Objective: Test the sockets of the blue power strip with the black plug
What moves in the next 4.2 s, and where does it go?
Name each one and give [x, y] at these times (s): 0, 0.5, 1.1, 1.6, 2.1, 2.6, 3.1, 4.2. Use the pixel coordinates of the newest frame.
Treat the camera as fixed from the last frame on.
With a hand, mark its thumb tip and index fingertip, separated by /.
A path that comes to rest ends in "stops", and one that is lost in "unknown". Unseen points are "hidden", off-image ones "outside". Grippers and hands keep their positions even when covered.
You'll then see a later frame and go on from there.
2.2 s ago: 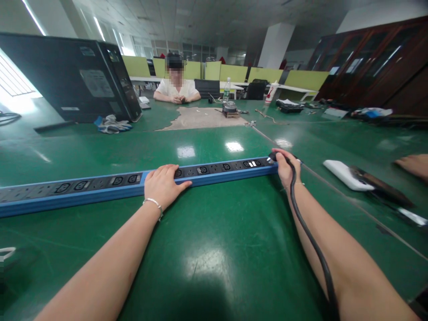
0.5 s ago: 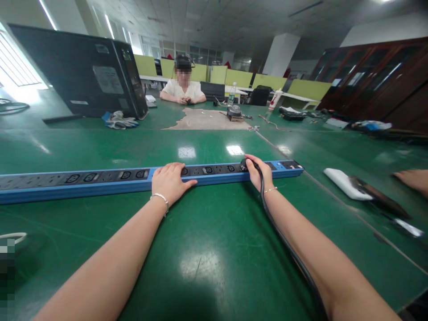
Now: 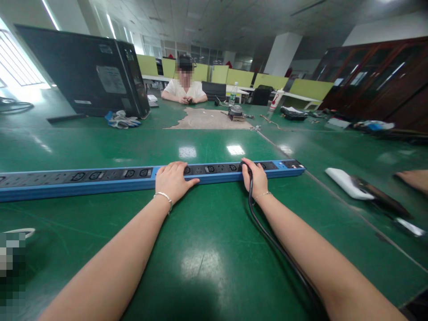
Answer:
black plug with cable: [245, 166] [242, 158] [201, 164] [197, 166] [200, 167] [200, 171] [202, 170] [154, 165]
left hand: [198, 179]/[188, 165] [198, 179]/[189, 165] [197, 179]/[189, 165] [192, 174]/[188, 165] [194, 175]/[188, 165] [195, 177]/[190, 162] [199, 171]/[203, 164] [157, 170]/[156, 162]
right hand: [244, 166]/[240, 160] [248, 156]/[242, 152] [198, 159]/[195, 156] [194, 161]/[190, 157] [197, 163]/[195, 158] [200, 178]/[197, 160] [205, 180]/[203, 164] [206, 181]/[202, 165]

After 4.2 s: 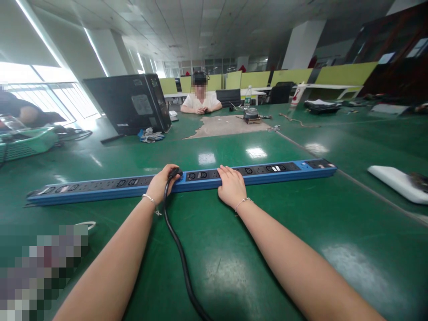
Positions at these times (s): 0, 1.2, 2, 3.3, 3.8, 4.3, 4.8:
black plug with cable: [175, 172] [142, 167] [140, 180] [177, 172] [177, 176] [178, 176] [209, 168]
left hand: [178, 176]/[177, 169] [147, 170]/[143, 163] [144, 182]/[143, 175] [181, 175]/[180, 168] [181, 179]/[180, 172] [180, 179]/[179, 172] [209, 171]/[208, 163]
right hand: [222, 185]/[218, 170] [222, 185]/[218, 169] [222, 184]/[218, 169] [221, 184]/[217, 169] [221, 184]/[218, 169] [229, 179]/[227, 166] [228, 179]/[227, 166]

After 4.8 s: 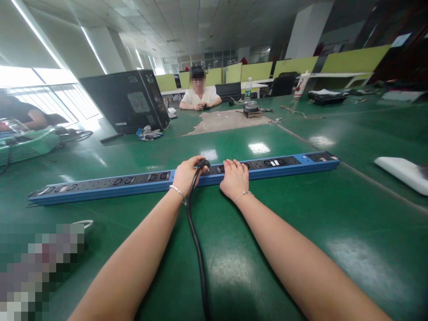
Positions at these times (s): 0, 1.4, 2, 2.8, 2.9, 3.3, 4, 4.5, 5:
black plug with cable: [204, 164] [211, 169] [216, 145] [256, 158] [258, 158] [260, 159] [257, 164] [259, 164] [261, 164]
left hand: [204, 167]/[204, 159] [212, 171]/[212, 165] [217, 150]/[216, 141] [261, 161]/[258, 155] [261, 162]/[259, 155] [259, 160]/[258, 156] [254, 166]/[252, 159] [231, 178]/[224, 165] [220, 179]/[213, 166]
right hand: [225, 175]/[224, 162] [249, 178]/[242, 162] [256, 176]/[253, 161] [281, 168]/[279, 153] [279, 168]/[277, 154] [277, 168]/[273, 155] [258, 166]/[252, 157] [257, 164]/[253, 160] [259, 166]/[255, 162]

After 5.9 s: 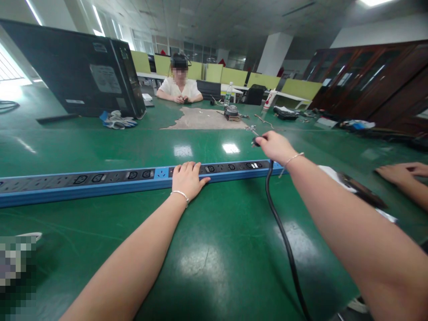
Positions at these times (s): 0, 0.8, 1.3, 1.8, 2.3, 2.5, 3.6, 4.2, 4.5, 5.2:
black plug with cable: [259, 142] [272, 161] [272, 161] [294, 141] [279, 159] [276, 162] [281, 153] [269, 159] [269, 159] [269, 162]
right hand: [255, 143]/[259, 146] [266, 160]/[271, 160] [266, 160]/[271, 162] [291, 139]/[295, 146] [276, 157]/[280, 160] [274, 159]/[278, 160] [280, 150]/[283, 156] [267, 157]/[272, 159] [266, 157]/[270, 159] [265, 160]/[269, 161]

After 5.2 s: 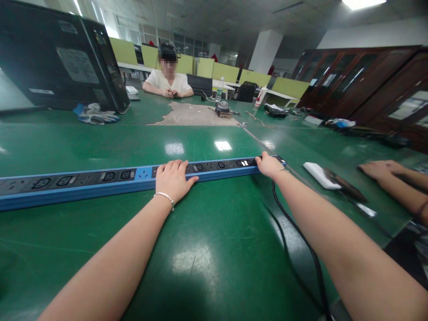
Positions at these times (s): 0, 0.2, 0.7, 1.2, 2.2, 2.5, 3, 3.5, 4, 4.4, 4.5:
black plug with cable: [260, 160] [260, 161] [266, 150] [238, 157] [234, 163] [245, 141] [198, 162] [193, 163] stops
left hand: [197, 177]/[189, 163] [197, 177]/[189, 163] [197, 177]/[189, 163] [197, 177]/[189, 163] [168, 178]/[158, 164] [169, 179]/[159, 165] [172, 179]/[162, 165] [173, 178]/[163, 165] [169, 178]/[160, 164] [135, 184]/[124, 167] [136, 183]/[125, 167]
right hand: [257, 158]/[261, 159] [257, 158]/[261, 159] [266, 147]/[270, 152] [238, 153]/[242, 157] [231, 161]/[236, 160] [244, 141]/[248, 144] [197, 156]/[201, 159] [190, 160]/[195, 158] [188, 163]/[192, 162] stops

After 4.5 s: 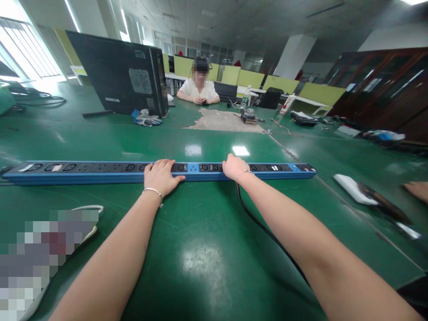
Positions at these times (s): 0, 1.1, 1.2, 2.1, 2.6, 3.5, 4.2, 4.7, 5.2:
black plug with cable: [227, 165] [196, 161] [195, 162] [192, 165] [204, 155] [145, 154] [153, 162] stops
left hand: [184, 174]/[176, 161] [184, 174]/[176, 161] [184, 175]/[176, 161] [184, 174]/[176, 161] [183, 172]/[176, 160] [148, 157]/[147, 159] [158, 164]/[151, 161] [159, 169]/[151, 166] [159, 161]/[149, 164]
right hand: [225, 162]/[228, 162] [197, 157]/[197, 158] [195, 158]/[196, 157] [191, 164]/[192, 162] [201, 149]/[203, 156] [213, 169]/[210, 165] [227, 173]/[224, 166] stops

